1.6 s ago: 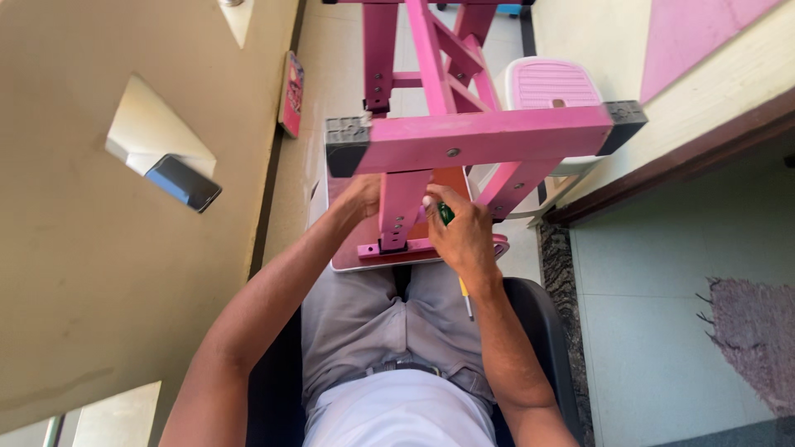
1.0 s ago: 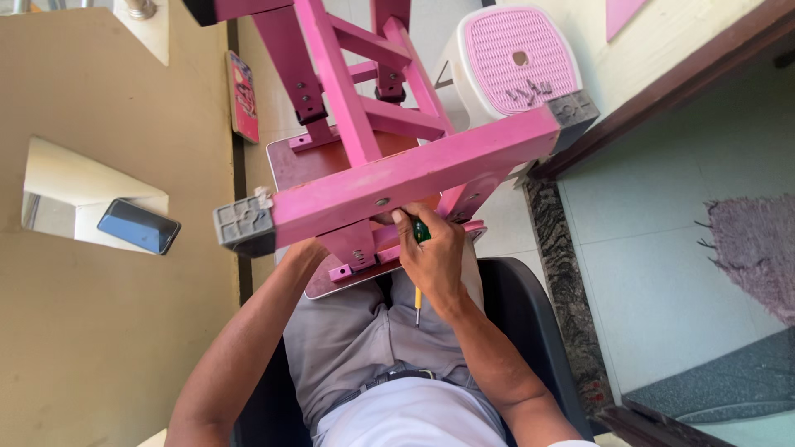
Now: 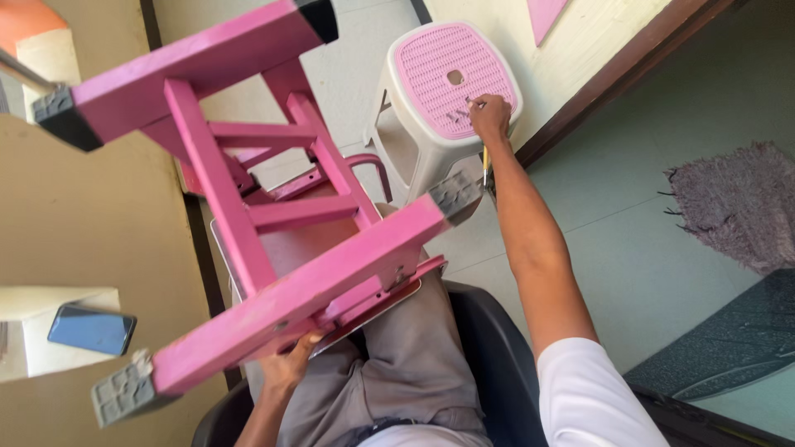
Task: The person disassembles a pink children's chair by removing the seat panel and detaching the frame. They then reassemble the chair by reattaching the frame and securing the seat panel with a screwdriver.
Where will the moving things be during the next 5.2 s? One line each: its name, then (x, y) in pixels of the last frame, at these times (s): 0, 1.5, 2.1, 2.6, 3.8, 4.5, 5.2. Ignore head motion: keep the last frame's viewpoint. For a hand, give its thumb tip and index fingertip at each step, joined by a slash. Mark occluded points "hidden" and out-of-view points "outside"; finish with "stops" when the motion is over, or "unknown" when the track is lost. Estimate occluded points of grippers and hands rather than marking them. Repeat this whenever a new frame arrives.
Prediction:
pink metal chair frame: (286, 211) (270, 156) (18, 403) (107, 334) outside outside outside
princess-print seat panel: (317, 255) (323, 256) (285, 278) (293, 278) (257, 284) (270, 251) (294, 125)
green and yellow screwdriver: (486, 155) (475, 90) stops
left hand: (322, 336)/(319, 325) (313, 339)/(313, 325) (310, 324)/(298, 312) (295, 314)/(287, 304) (89, 338)/(126, 321) (70, 359)/(131, 322) (207, 226)/(237, 216)
right hand: (469, 102)/(474, 102) (514, 119)/(517, 115) (435, 242)/(437, 272) (394, 283)/(376, 283) (330, 239)/(323, 242) (312, 205)/(335, 221) (137, 133)/(174, 76)

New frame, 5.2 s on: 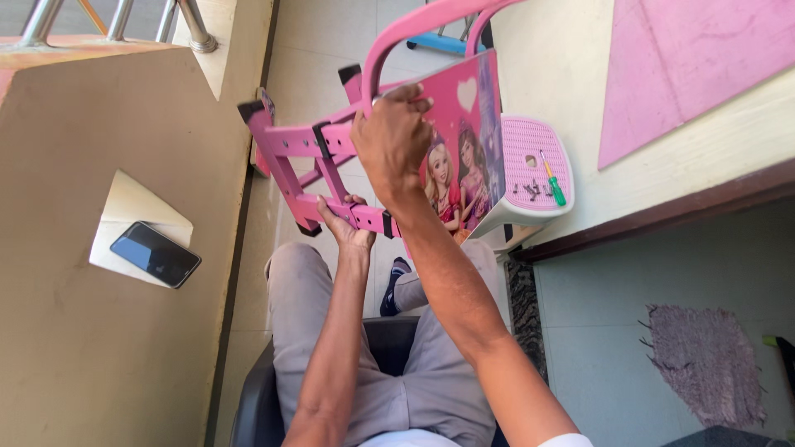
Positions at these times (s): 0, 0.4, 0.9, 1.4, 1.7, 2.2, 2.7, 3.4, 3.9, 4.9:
pink metal chair frame: (335, 155) (330, 80) (346, 94) (329, 101) (333, 88) (345, 85) (399, 158) stops
princess-print seat panel: (453, 149) (416, 167) (397, 182) (385, 191) (391, 188) (394, 166) (390, 165) (379, 139) (385, 152) (298, 218)
left hand: (317, 197)/(342, 199) (315, 211)/(332, 207) (321, 228)/(340, 214) (332, 225)/(350, 217) (334, 211)/(351, 207) (319, 184)/(336, 192) (346, 180)/(332, 187) (304, 173)/(308, 192) (302, 192)/(309, 208) (328, 202)/(341, 204)
right hand: (363, 109)/(422, 83) (341, 132)/(373, 112) (341, 157)/(356, 141) (325, 181)/(325, 167) (330, 170)/(333, 154) (397, 152)/(411, 139) (433, 176)/(444, 182) (448, 172)/(450, 160) (458, 180)/(453, 191) (298, 304)/(319, 261)

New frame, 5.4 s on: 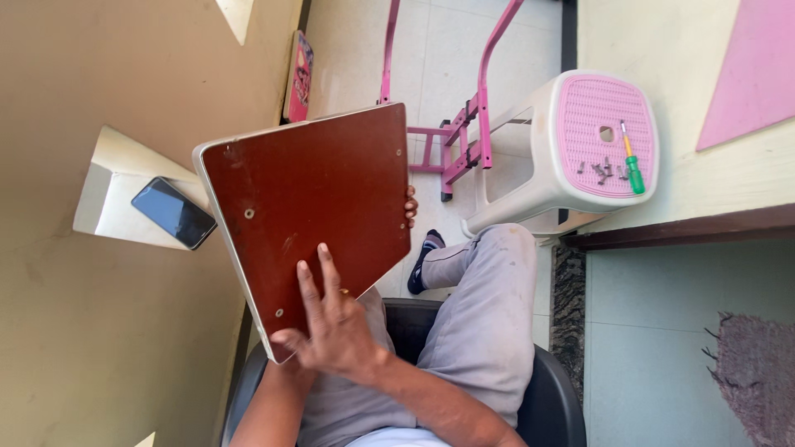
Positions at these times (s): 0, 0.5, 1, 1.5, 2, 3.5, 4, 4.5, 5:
princess-print seat panel: (317, 217) (338, 220) (328, 217) (393, 206) (440, 181) outside outside outside outside
left hand: (353, 263)/(349, 255) (343, 293)/(337, 280) (344, 298)/(337, 279) (353, 173)/(372, 191) (359, 168)/(366, 171) (334, 122)/(321, 121) (353, 52)/(313, 41) (343, 24)/(321, 20) (367, 9)/(358, 9)
right hand: (280, 334)/(310, 261) (278, 331)/(266, 270) (376, 162)/(397, 119) (433, 297)/(409, 230) (478, 212)/(477, 211) outside outside (411, 25)/(412, 26) (392, 62)/(398, 64)

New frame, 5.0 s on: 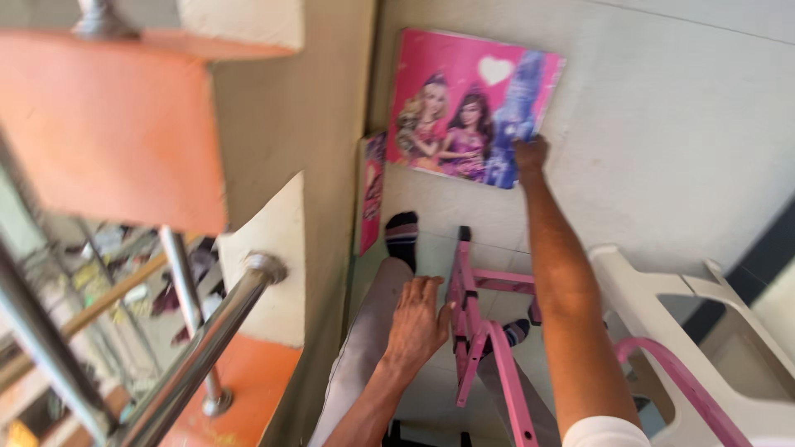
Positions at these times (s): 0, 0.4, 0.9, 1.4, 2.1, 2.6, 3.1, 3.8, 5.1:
pink metal chair frame: (503, 310) (503, 310) (503, 310) (503, 310) (506, 339) (501, 299) (505, 306) stops
princess-print seat panel: (470, 107) (475, 110) (445, 258) stops
left hand: (450, 305)/(440, 279) (447, 323)/(436, 301) (434, 378)/(435, 364) (405, 404)/(402, 393) (426, 369)/(439, 366) (451, 420)/(444, 385) outside (484, 445)/(509, 443) outside
right hand: (512, 134)/(522, 133) (532, 132)/(533, 131) (598, 255)/(592, 240) outside/(710, 422) outside outside outside outside outside

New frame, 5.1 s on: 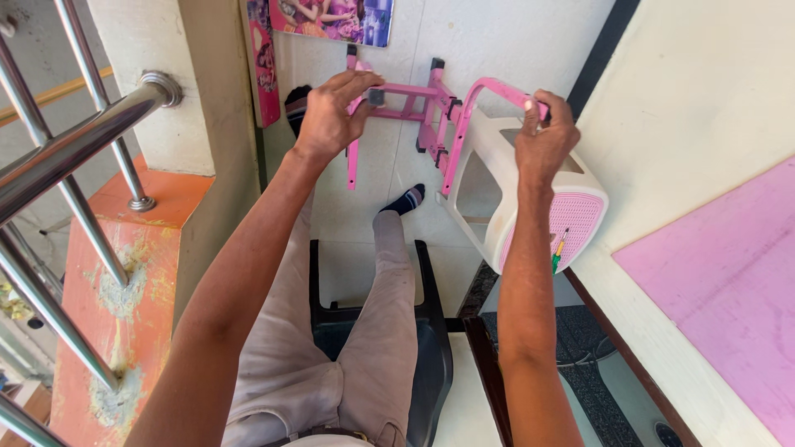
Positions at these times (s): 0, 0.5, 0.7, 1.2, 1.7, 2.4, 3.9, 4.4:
pink metal chair frame: (404, 109) (407, 130) (400, 178) stops
left hand: (370, 104)/(381, 79) (374, 115)/(380, 92) (361, 149)/(347, 115) (323, 297)/(308, 283) outside outside outside outside
right hand: (530, 100)/(539, 96) (529, 112)/(537, 105) (518, 147)/(569, 115) (504, 324)/(521, 302) (508, 354)/(500, 339) outside outside outside

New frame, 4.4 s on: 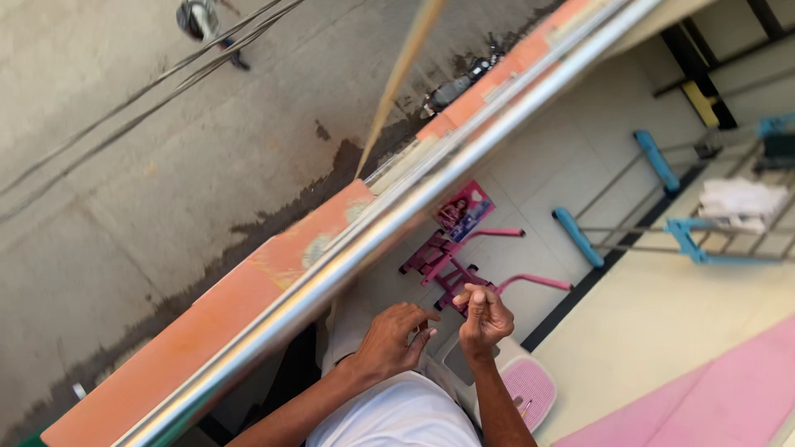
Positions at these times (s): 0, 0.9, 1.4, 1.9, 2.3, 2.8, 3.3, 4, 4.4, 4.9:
pink metal chair frame: (447, 267) (447, 267) (447, 267) (447, 267) (447, 267) (447, 267) (447, 267) (447, 267) (447, 267) (426, 280)
left hand: (434, 334)/(436, 319) (542, 333)/(526, 324) (528, 338)/(520, 328) (507, 324)/(500, 316) (502, 326)/(494, 310) (461, 243)/(496, 260) (425, 251)/(451, 263) (391, 296)/(404, 306) (380, 329)/(379, 326) (450, 309)/(441, 296)
right hand: (476, 293)/(469, 286) (578, 347)/(559, 314) (525, 363)/(508, 335) (501, 361)/(489, 334) (524, 363)/(499, 327) (570, 358)/(552, 322) (502, 326)/(491, 301) (458, 352)/(453, 336) (463, 366)/(457, 356) (472, 369)/(466, 359)

